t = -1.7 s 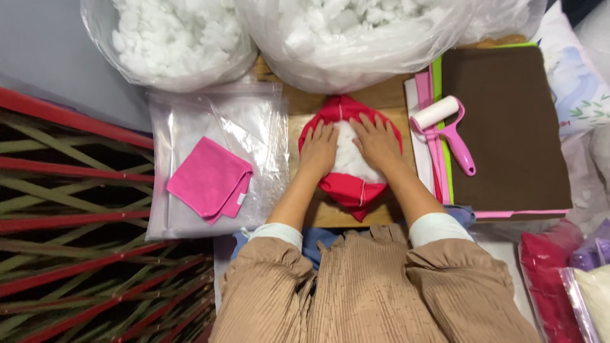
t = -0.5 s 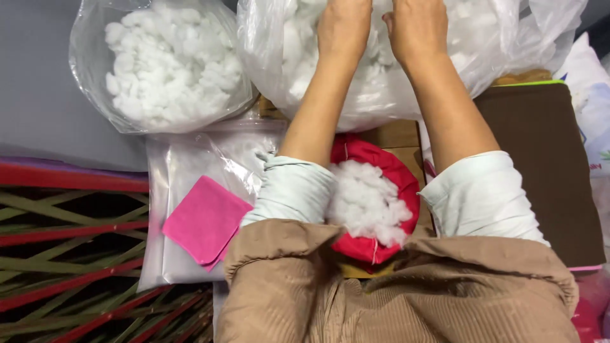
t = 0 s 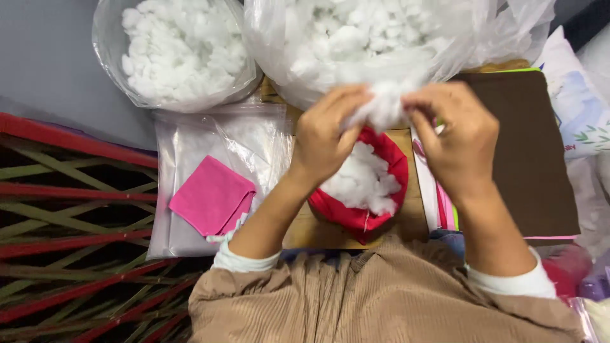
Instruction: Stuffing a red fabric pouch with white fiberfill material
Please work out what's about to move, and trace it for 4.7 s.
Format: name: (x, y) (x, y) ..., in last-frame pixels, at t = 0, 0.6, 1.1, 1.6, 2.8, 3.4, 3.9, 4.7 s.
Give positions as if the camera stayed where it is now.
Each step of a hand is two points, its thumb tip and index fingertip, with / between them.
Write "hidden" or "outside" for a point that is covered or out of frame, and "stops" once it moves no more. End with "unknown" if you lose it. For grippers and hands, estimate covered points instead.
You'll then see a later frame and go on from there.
red fabric pouch: (360, 181) (355, 191) (354, 189) (357, 187) (353, 192) (353, 191) (353, 186) (354, 191)
clump of white fiberfill: (383, 105) (354, 180) hidden hidden hidden hidden hidden hidden
left hand: (359, 119)/(368, 101) (348, 202)/(347, 168) (337, 192)/(351, 180) (325, 188)/(327, 178) (342, 204)/(341, 181) (345, 210)/(345, 169) (351, 215)/(348, 173) (360, 216)/(358, 173)
right hand: (409, 109)/(405, 101) (359, 201)/(357, 171) (364, 202)/(366, 170) (352, 199)/(344, 174) (381, 173)/(374, 154) (352, 190)/(354, 165) (355, 185)/(353, 165) (382, 210)/(379, 192)

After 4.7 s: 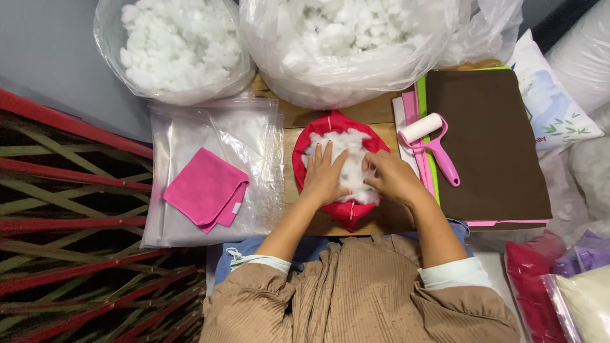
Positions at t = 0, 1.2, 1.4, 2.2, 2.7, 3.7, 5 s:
red fabric pouch: (342, 169) (342, 168) (341, 172) (342, 166) (342, 169) (334, 146) (337, 163)
left hand: (349, 193)/(345, 152) (342, 192)/(334, 153) (342, 189)/(331, 146) (349, 193)/(337, 149) (351, 155)/(343, 124) (333, 131)/(336, 121) (337, 178)/(334, 138)
right hand: (369, 184)/(365, 168) (347, 164)/(347, 143) (356, 181)/(349, 146) (345, 165)/(344, 142) (362, 149)/(355, 125) (365, 128)/(358, 110) (355, 172)/(342, 140)

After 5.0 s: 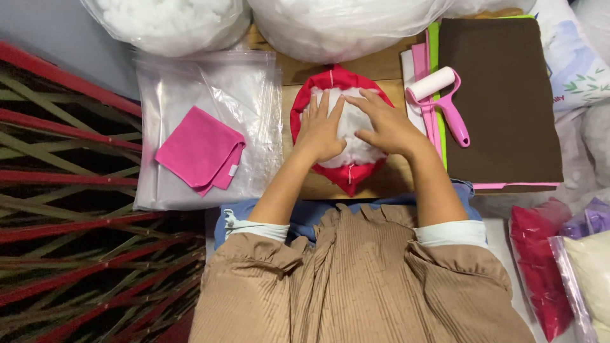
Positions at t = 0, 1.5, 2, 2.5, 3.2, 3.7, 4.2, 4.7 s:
red fabric pouch: (341, 129) (346, 125) (347, 126) (345, 128) (342, 130) (340, 129) (343, 129) (353, 121)
left hand: (341, 145)/(339, 102) (332, 129)/(328, 106) (340, 144)/(330, 108) (332, 165)/(326, 121) (335, 139)/(333, 130) (338, 113)/(337, 97) (319, 113)/(316, 99) (298, 116)/(300, 121)
right hand: (360, 137)/(348, 103) (346, 119)/(340, 100) (350, 111)/(348, 84) (345, 158)/(339, 117) (358, 108)/(353, 87) (367, 110)/(362, 95) (384, 121)/(383, 110) (401, 100)/(401, 98)

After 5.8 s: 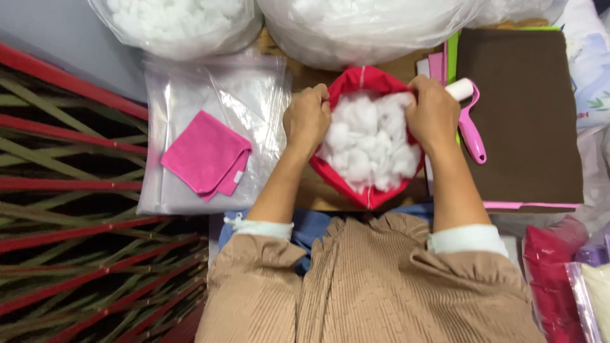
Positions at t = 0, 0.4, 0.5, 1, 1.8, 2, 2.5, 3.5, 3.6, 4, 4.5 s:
red fabric pouch: (368, 136) (370, 137) (371, 135) (365, 138) (356, 140) (357, 142) (358, 140) (357, 126) (357, 126) (361, 133) (361, 132)
left hand: (325, 107)/(326, 104) (319, 108)/(320, 106) (324, 109)/(322, 106) (358, 125)/(360, 100) (362, 130)/(359, 107) (356, 134)/(357, 110) (336, 153)/(348, 114) (356, 128)/(351, 97) (352, 136)/(349, 109) (348, 168)/(344, 121) (357, 137)/(359, 109)
right hand: (410, 101)/(409, 95) (418, 94)/(419, 90) (416, 97)/(418, 90) (378, 116)/(372, 107) (399, 135)/(400, 123) (369, 139)/(366, 114) (394, 161)/(387, 124) (357, 121)/(368, 92) (355, 134)/(362, 107) (377, 169)/(371, 127) (370, 124)/(370, 102)

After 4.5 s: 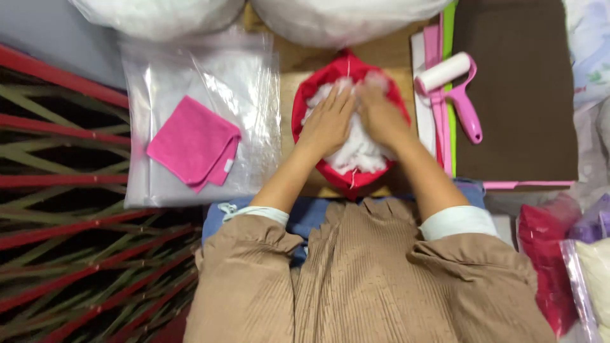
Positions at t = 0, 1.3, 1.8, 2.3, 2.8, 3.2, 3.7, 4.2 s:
red fabric pouch: (351, 124) (338, 136) (335, 132) (340, 130) (349, 128) (349, 128) (349, 128) (335, 135)
left hand: (346, 130)/(348, 101) (345, 149)/(332, 108) (332, 135)/(331, 102) (340, 163)/(330, 121) (373, 47)/outside outside (368, 25)/(375, 9) (326, 139)/(322, 113)
right hand: (359, 116)/(359, 93) (377, 102)/(375, 92) (355, 114)/(354, 92) (340, 125)/(338, 102) (397, 26)/outside outside (415, 29)/(419, 13) (352, 138)/(348, 116)

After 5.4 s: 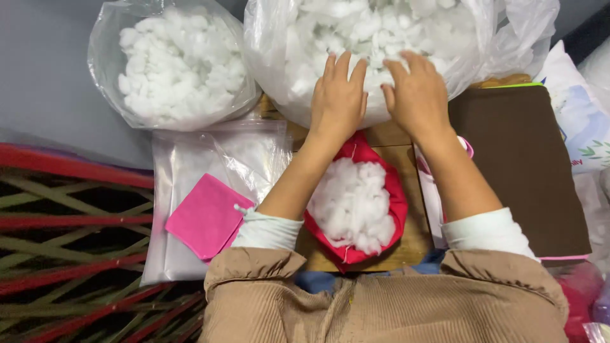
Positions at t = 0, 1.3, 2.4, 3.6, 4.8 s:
red fabric pouch: (356, 202) (334, 213) (337, 201) (341, 210) (331, 198)
left hand: (359, 94)/(361, 60) (334, 223)/(329, 192) (322, 200)/(319, 190) (311, 198)/(305, 196) (328, 221)/(316, 187)
right hand: (387, 87)/(389, 62) (355, 221)/(346, 199) (357, 227)/(350, 204) (361, 194)/(359, 185) (359, 216)/(353, 204)

